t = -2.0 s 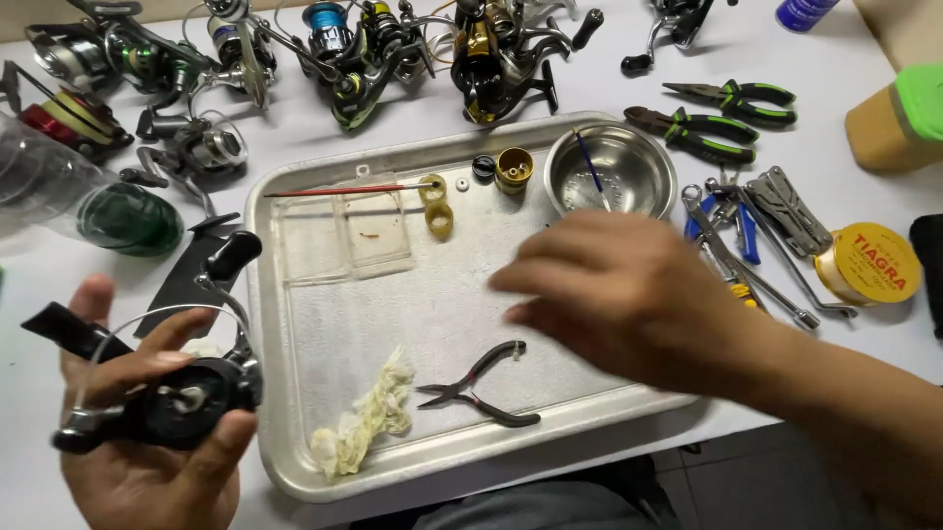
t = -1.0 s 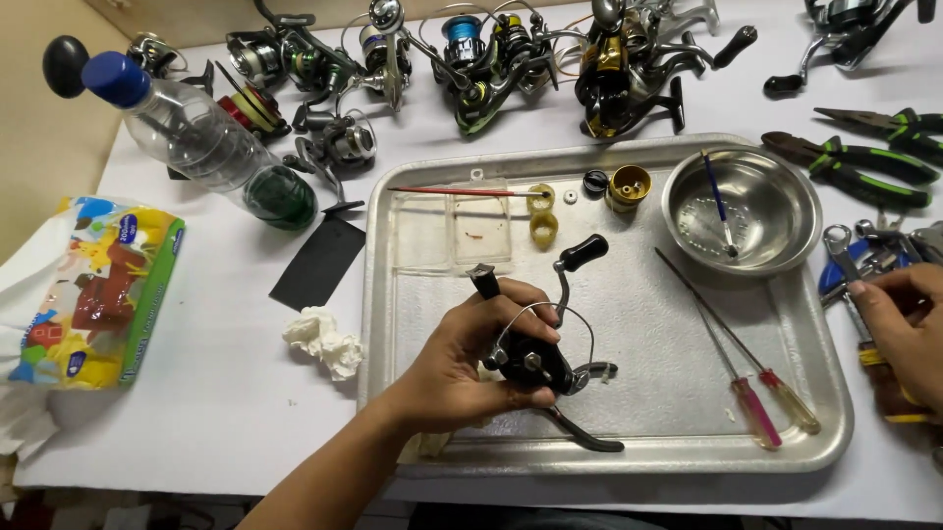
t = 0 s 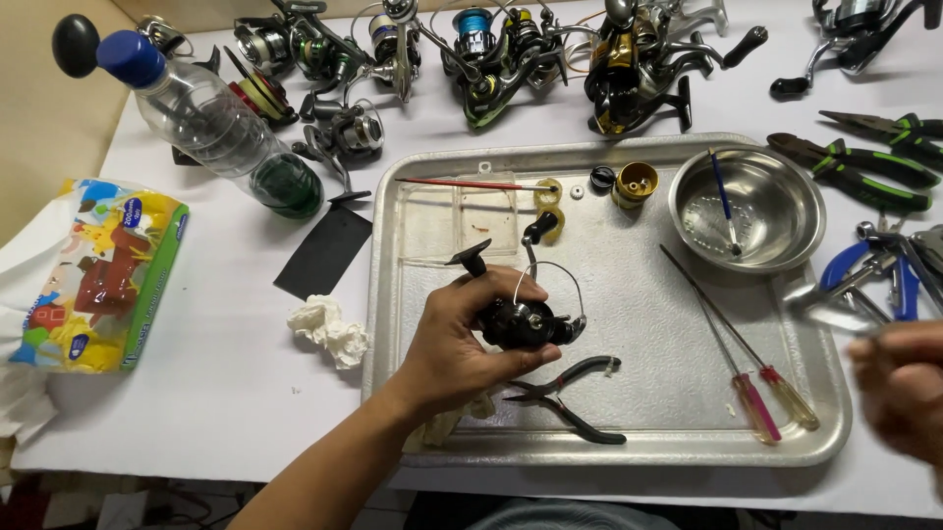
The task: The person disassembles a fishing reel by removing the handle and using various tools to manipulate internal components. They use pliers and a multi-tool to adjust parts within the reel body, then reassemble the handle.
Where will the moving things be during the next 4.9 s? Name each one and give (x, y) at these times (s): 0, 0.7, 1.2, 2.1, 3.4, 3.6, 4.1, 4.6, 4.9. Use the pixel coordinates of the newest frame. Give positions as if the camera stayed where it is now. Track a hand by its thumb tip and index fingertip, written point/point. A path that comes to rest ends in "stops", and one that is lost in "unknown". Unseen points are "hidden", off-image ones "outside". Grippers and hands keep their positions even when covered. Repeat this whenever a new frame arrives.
black spinning reel without spool: (519, 321) (519, 359) (518, 359) (526, 387) (524, 365) (521, 368) (516, 370) (518, 375) (520, 380)
silver offset ring wrench: (860, 324) (587, 403) (585, 414) (621, 416) (639, 401) (638, 403) (623, 391) (609, 393) (604, 399)
left hand: (556, 355)/(543, 303) (557, 374)/(533, 327) (551, 370)/(532, 327) (553, 430)/(559, 364) (551, 409)/(549, 345) (549, 413)/(546, 349) (543, 418)/(549, 351) (543, 422)/(552, 356) (541, 425)/(553, 361)
right hand: (862, 389)/(837, 362) (607, 426)/(587, 419) (601, 430)/(585, 418) (656, 432)/(622, 414) (669, 412)/(626, 390) (669, 412)/(632, 391) (655, 401)/(625, 379) (627, 400)/(606, 385) (627, 407)/(600, 390)

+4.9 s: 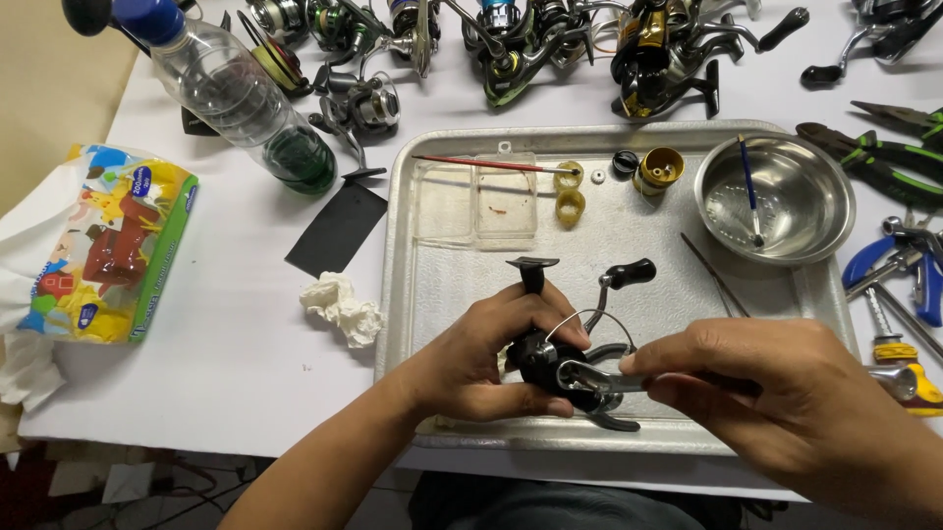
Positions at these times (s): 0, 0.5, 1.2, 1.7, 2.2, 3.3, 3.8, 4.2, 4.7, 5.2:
black spinning reel without spool: (548, 362) (553, 384) (547, 351) (549, 340) (543, 307) (527, 309) (530, 310) (532, 305) (519, 297) (510, 314)
silver offset ring wrench: (634, 384) (628, 399) (672, 384) (772, 341) outside (934, 303) (905, 293) (905, 289) (918, 332) (918, 332)
small black-handled pliers: (604, 417) (604, 417) (604, 417) (604, 417) (604, 417) (604, 417) (604, 417) (604, 417) (604, 417) (567, 376)
left hand: (568, 409)/(583, 344) (564, 429)/(586, 368) (570, 396)/(578, 335) (566, 375)/(570, 317) (544, 327)/(552, 290) (529, 321)/(534, 287) (533, 323)/(539, 292) (532, 316)/(540, 284) (503, 289)/(528, 280) (490, 296)/(521, 291)
right hand: (656, 394)/(628, 376) (647, 411)/(647, 406) (687, 394)/(655, 368) (786, 357)/(750, 320) outside (897, 321)/(885, 293) (866, 304)/(855, 285) (876, 311)/(865, 277) (698, 398)/(709, 377) (592, 388)/(595, 376)

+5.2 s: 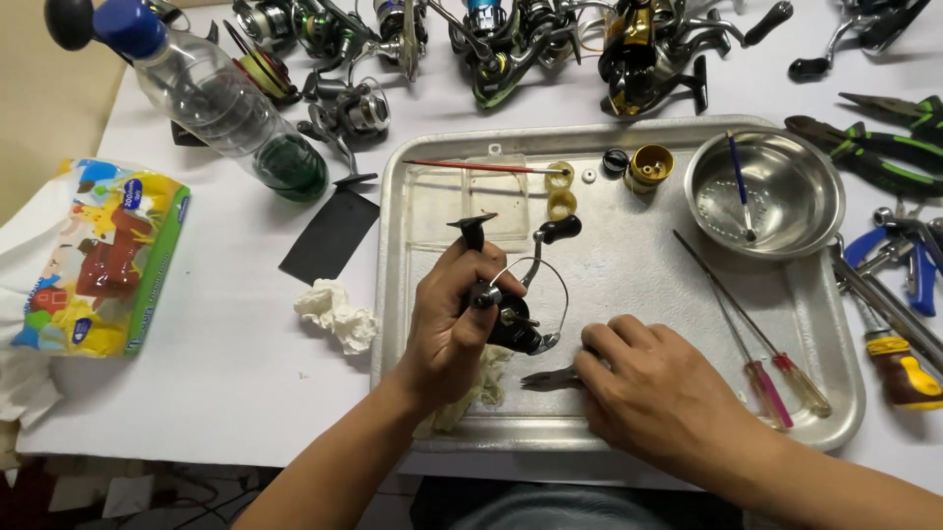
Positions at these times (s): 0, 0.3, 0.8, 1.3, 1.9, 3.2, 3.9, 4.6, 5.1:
black spinning reel without spool: (508, 319) (506, 324) (513, 321) (562, 361) (579, 370) (583, 381) (504, 310) (488, 313) (449, 313)
small black-handled pliers: (567, 378) (621, 366) (744, 344) (648, 349) (648, 356) (636, 371) (650, 343) (636, 354) (636, 354)
left hand: (487, 303)/(519, 295) (485, 302)/(517, 300) (497, 279)/(531, 304) (546, 324)/(568, 343) (566, 338)/(583, 350) (559, 344)/(590, 361) (491, 308)/(505, 291) (471, 312)/(490, 294) (431, 308)/(449, 294)
right hand: (593, 390)/(596, 377) (630, 381)/(658, 387) (703, 376)/(683, 367) (689, 321)/(694, 351) (688, 318)/(694, 361) (662, 342)/(687, 368) (656, 359)/(678, 346) (772, 247)/(800, 252) outside

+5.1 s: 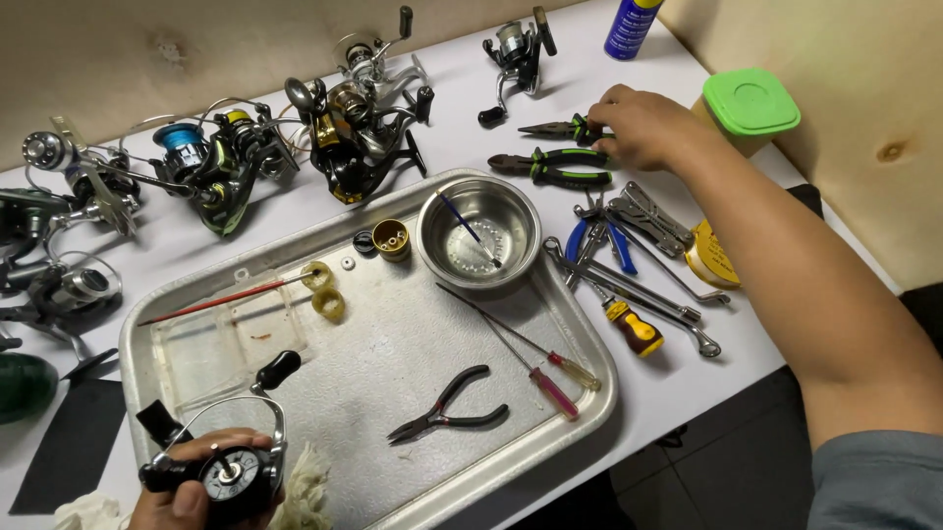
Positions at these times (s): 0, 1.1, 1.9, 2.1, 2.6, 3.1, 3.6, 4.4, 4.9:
black spinning reel without spool: (228, 474) (232, 480) (258, 496) (266, 498) (278, 512) (290, 518) (304, 526) (311, 518) (325, 506)
green and black needle-nose pliers: (579, 131) (481, 451) (475, 514) (476, 512) (458, 521) (469, 519) outside outside (462, 522)
left hand: (194, 485)/(228, 449) (191, 506)/(254, 451) (196, 491)/(292, 464) (214, 495)/(293, 465) (241, 519)/(306, 494) (255, 520)/(312, 495) (269, 520)/(313, 501) (279, 507)/(311, 501) (296, 486)/(312, 490)
right hand: (596, 147)/(595, 134) (518, 439)/(488, 474) outside outside outside outside outside outside outside

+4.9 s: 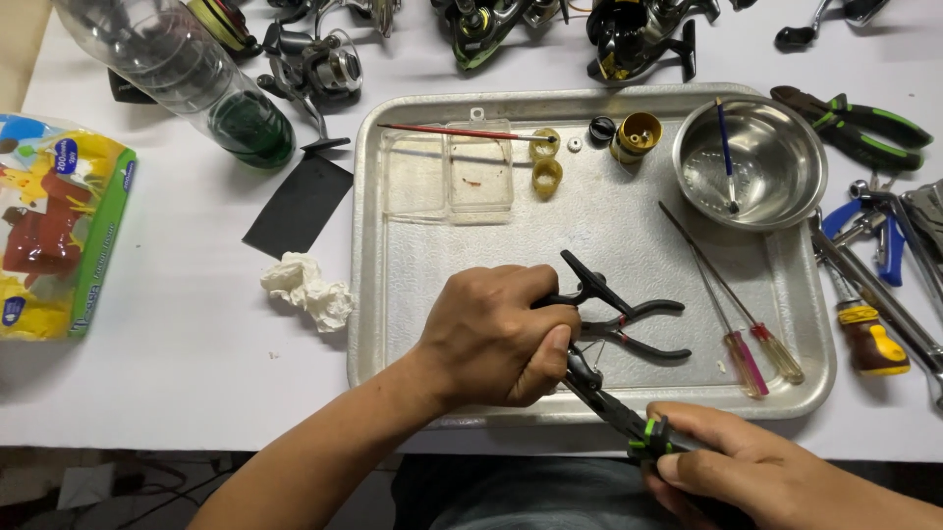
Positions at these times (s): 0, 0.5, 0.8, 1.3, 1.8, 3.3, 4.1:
black spinning reel without spool: (573, 356) (538, 352) (537, 367) (526, 353) (542, 352) (547, 352) (548, 360)
green and black needle-nose pliers: (639, 433) (657, 442) (636, 461) (673, 438) (686, 366) (675, 363) (664, 376)
left hand: (566, 325)/(548, 337) (523, 290)/(559, 337) (530, 304)/(567, 356) (518, 289)/(555, 339) (511, 292)/(563, 336) (506, 294)/(554, 324) (511, 306)/(553, 340)
right hand: (658, 461)/(638, 469) (655, 502)/(654, 498) (644, 519)/(629, 498) (703, 478)/(664, 455) (738, 355)/(739, 367) (721, 368)/(711, 339) (723, 377)/(670, 345)

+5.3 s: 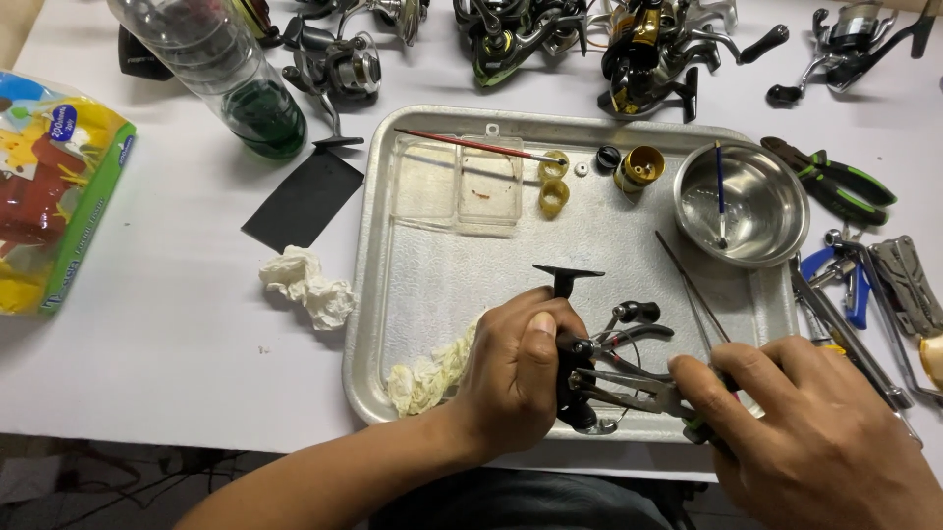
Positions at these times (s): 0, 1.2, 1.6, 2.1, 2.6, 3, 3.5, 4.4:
right hand: (699, 409)/(677, 363) (714, 418)/(674, 370) (711, 400)/(681, 374) (719, 389)/(692, 378) (737, 384)/(696, 385) (752, 392)/(696, 383) (744, 389)/(696, 379) (730, 382)/(693, 372)

